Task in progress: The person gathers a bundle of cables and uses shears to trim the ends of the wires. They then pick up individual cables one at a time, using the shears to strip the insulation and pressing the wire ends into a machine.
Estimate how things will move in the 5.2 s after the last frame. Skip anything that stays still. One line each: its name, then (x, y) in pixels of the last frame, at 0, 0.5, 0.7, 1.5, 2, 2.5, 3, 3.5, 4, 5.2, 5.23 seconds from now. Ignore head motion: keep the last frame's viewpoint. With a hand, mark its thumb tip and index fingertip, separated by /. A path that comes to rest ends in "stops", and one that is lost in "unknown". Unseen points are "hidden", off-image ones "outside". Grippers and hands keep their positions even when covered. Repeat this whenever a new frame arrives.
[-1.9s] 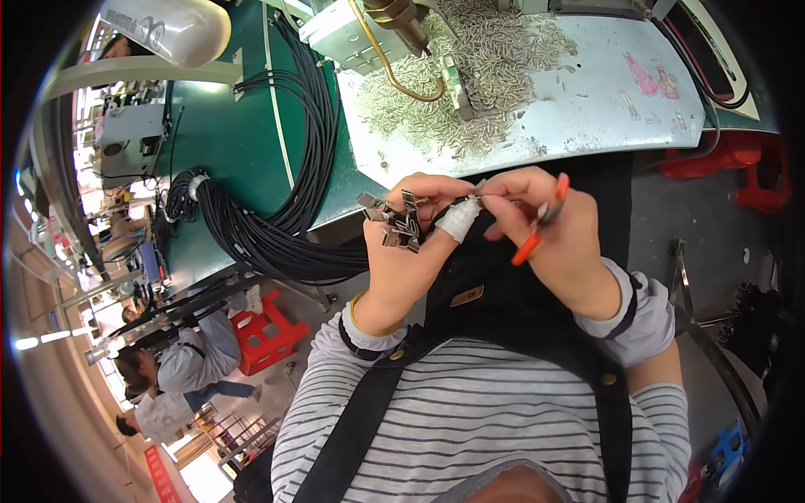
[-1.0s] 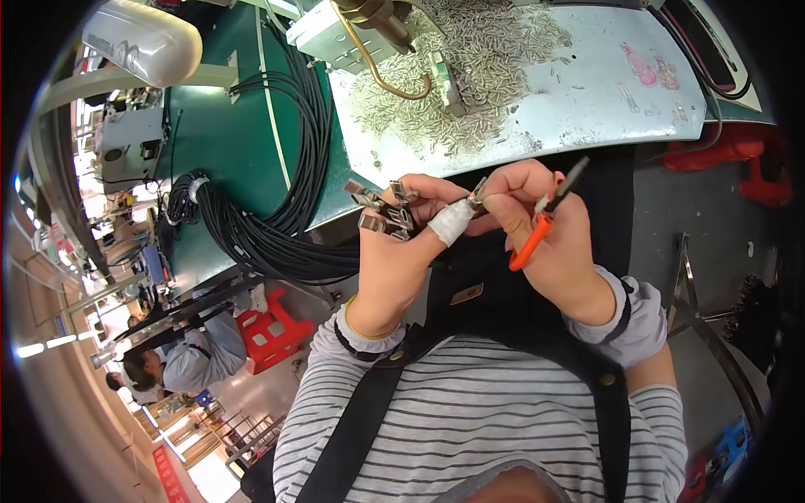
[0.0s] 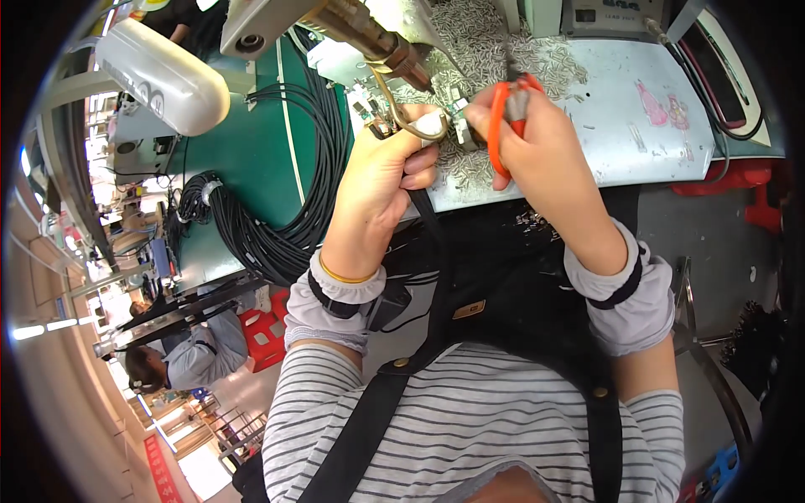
orange-handled shears: (513, 103) (503, 97) (500, 96) (540, 201) (512, 246) (523, 248) (545, 227) (504, 249) (499, 96) (557, 202) (537, 206)
bundle of black cables with metal plugs: (258, 246) (255, 228) (253, 232) (260, 256) (261, 261) (265, 263) (266, 263) (265, 258) (259, 243) (257, 256) (257, 258)
left hand: (433, 119)/(433, 114) (432, 119)/(427, 114) (434, 121)/(428, 115) (483, 243)/(496, 210) (461, 218)/(456, 200) (474, 238)/(467, 213) (469, 234)/(458, 212) (457, 219)/(448, 198) (434, 117)/(436, 113) (458, 201)/(465, 180) (469, 213)/(478, 193)
right hand: (483, 110)/(486, 122) (471, 109)/(475, 116) (470, 110)/(475, 116) (490, 197)/(506, 204) (481, 216)/(494, 216) (500, 215)/(499, 210) (492, 219)/(492, 211) (482, 254)/(509, 269) (471, 103)/(474, 109) (516, 170)/(518, 168) (498, 187)/(500, 184)

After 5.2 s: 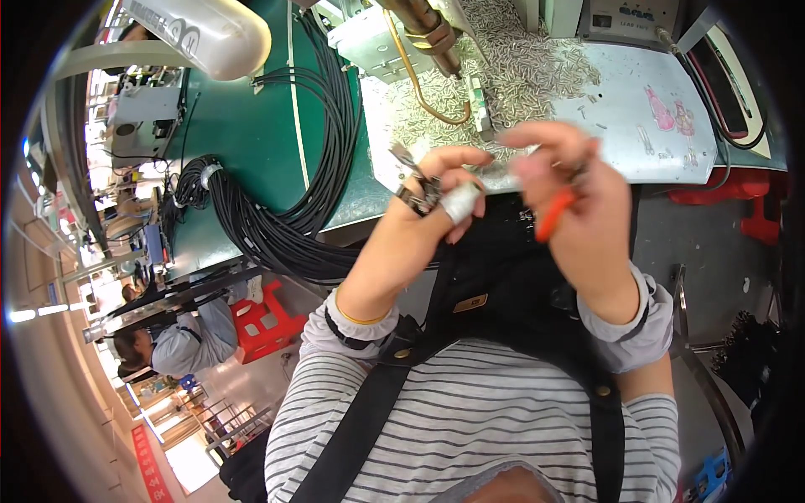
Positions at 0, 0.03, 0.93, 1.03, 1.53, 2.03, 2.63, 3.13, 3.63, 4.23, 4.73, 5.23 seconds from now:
orange-handled shears: (565, 195) (545, 198) (526, 197) (525, 215) (522, 248) (544, 236) (507, 248) (511, 95) (511, 98) (532, 199) (536, 196) (524, 258)
bundle of black cables with metal plugs: (262, 236) (261, 238) (261, 247) (256, 247) (257, 246) (260, 250) (263, 235) (261, 219) (261, 210) (253, 236) (257, 245) (260, 244)
left hand: (468, 189)/(475, 171) (478, 202)/(487, 184) (471, 212)/(471, 204) (466, 208)/(461, 194) (481, 233)/(475, 212) (473, 234)/(462, 209) (455, 202)/(452, 180) (449, 112)/(446, 103) (445, 112)/(431, 108) (475, 196)/(477, 176) (464, 207)/(464, 193) (466, 217)/(461, 196)
right hand: (526, 162)/(528, 161) (508, 177)/(510, 175) (482, 205)/(500, 227) (481, 211)/(497, 215) (502, 219)/(499, 208) (502, 212)/(499, 212) (480, 248)/(502, 257) (482, 101)/(486, 106) (484, 104)/(485, 106) (487, 165)/(490, 164) (493, 205)/(491, 230) (509, 212)/(493, 200)

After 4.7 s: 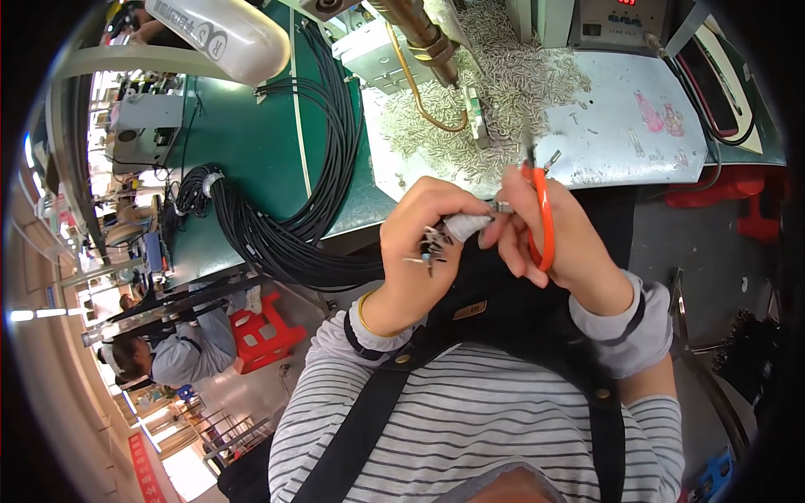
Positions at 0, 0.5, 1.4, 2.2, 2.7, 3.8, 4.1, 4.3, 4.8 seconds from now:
orange-handled shears: (536, 199) (526, 259) (545, 248) (536, 132) (512, 100) (550, 168) (540, 227) (547, 231) (548, 231)
bundle of black cables with metal plugs: (264, 244) (266, 243) (273, 242) (272, 229) (270, 207) (267, 237) (268, 240) (272, 246) (274, 248)
left hand: (467, 210)/(467, 196) (468, 220)/(464, 199) (468, 227)/(467, 208) (453, 124)/(449, 117) (450, 118)/(444, 114) (465, 202)/(478, 185) (458, 231)/(470, 212) (458, 249)/(470, 231) (459, 258)/(472, 243)
right hand: (495, 207)/(493, 232) (510, 215)/(495, 203) (494, 244)/(508, 230) (501, 129)/(507, 142) (485, 105)/(486, 113) (503, 169)/(509, 183) (523, 227)/(547, 201) (553, 233)/(566, 203) (563, 236)/(569, 208)

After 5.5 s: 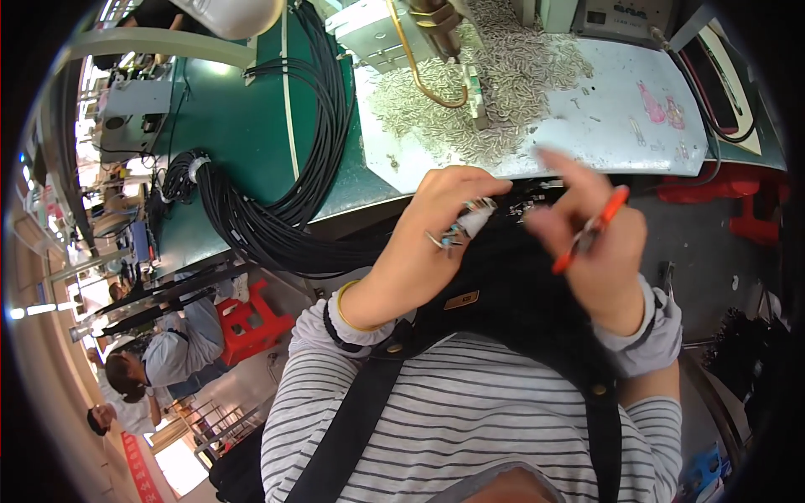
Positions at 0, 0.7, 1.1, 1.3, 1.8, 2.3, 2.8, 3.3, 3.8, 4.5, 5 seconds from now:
orange-handled shears: (590, 231) (525, 265) (541, 236) (547, 221) (510, 235) (559, 177) (512, 82) (512, 79) (570, 144) (516, 178) (524, 186)
bundle of black cables with metal plugs: (255, 231) (258, 228) (261, 227) (262, 224) (261, 226) (257, 219) (252, 197) (248, 201) (253, 215) (256, 224) (258, 224)
left hand: (478, 219)/(502, 189) (471, 224)/(472, 178) (472, 222)/(471, 189) (470, 225)/(482, 201) (465, 213)/(460, 193) (449, 131)/(449, 120) (447, 96)/(440, 92) (448, 97)/(445, 91) (444, 153)/(453, 123) (457, 190)/(454, 171) (467, 194)/(460, 178)
right hand: (547, 186)/(555, 177) (513, 202)/(508, 194) (504, 211)/(505, 202) (501, 199)/(501, 195) (487, 247)/(518, 238) (513, 163)/(513, 187) (484, 87)/(482, 94) (484, 85)/(485, 96) (527, 125)/(525, 134) (482, 175)/(487, 225) (486, 182)/(490, 225)

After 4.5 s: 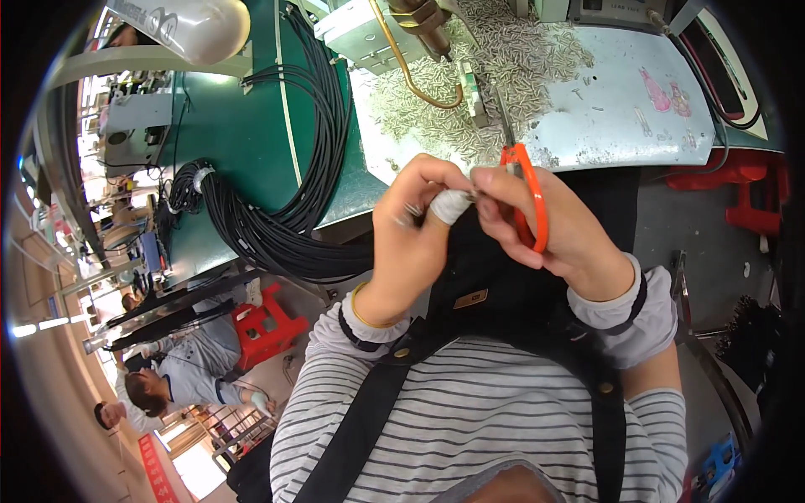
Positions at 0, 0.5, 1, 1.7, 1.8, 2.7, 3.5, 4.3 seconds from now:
orange-handled shears: (519, 176) (528, 184) (529, 232) (515, 232) (509, 232) (512, 73) (547, 127) (544, 201)
bundle of black cables with metal plugs: (258, 235) (260, 235) (260, 237) (260, 235) (261, 234) (254, 204) (246, 222) (252, 240)
left hand: (460, 190)/(455, 171) (470, 194)/(462, 178) (473, 204)/(465, 178) (469, 207)/(464, 184) (471, 209)/(466, 186) (438, 92)/(432, 89) (447, 148)/(450, 130) (486, 212)/(485, 182)
right hand: (484, 175)/(492, 225) (488, 181)/(495, 225) (505, 194)/(501, 180) (499, 232)/(519, 229) (492, 236)/(516, 235) (480, 81)/(481, 86) (508, 126)/(511, 132) (500, 174)/(499, 148)

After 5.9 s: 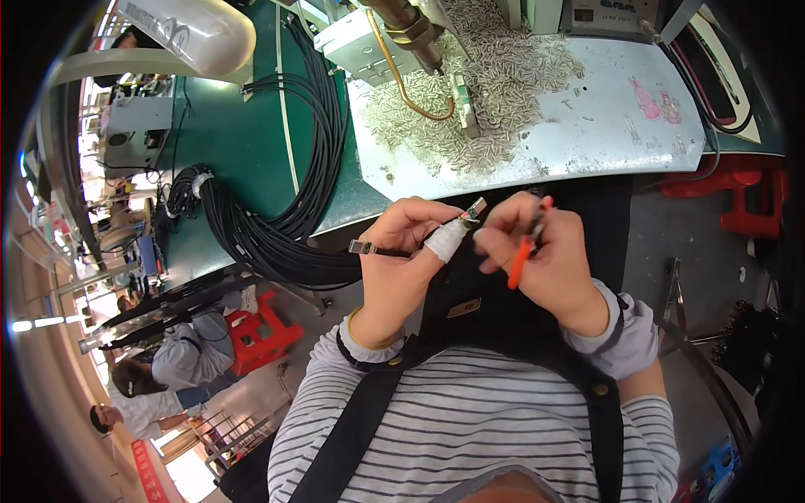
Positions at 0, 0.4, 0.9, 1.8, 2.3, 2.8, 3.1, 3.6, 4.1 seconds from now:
orange-handled shears: (530, 241) (495, 245) (533, 120) (500, 94) (519, 213) (516, 213) (514, 250) (511, 262) (533, 251)
bundle of black cables with metal plugs: (257, 244) (256, 243) (248, 230) (243, 221) (243, 245) (252, 248) stops
left hand: (455, 236)/(450, 210) (454, 230)/(450, 206) (435, 121)/(438, 115) (437, 117)/(429, 114) (469, 198)/(463, 179) (459, 221)/(456, 198) (457, 235)/(456, 216) (454, 242)/(454, 227) (458, 233)/(456, 213)
right hand: (486, 236)/(495, 227) (470, 253)/(498, 251) (494, 119)/(498, 137) (474, 104)/(476, 108) (481, 193)/(491, 196) (477, 215)/(491, 248) (493, 231)/(474, 213) (491, 227)/(481, 219) (488, 228)/(490, 221)

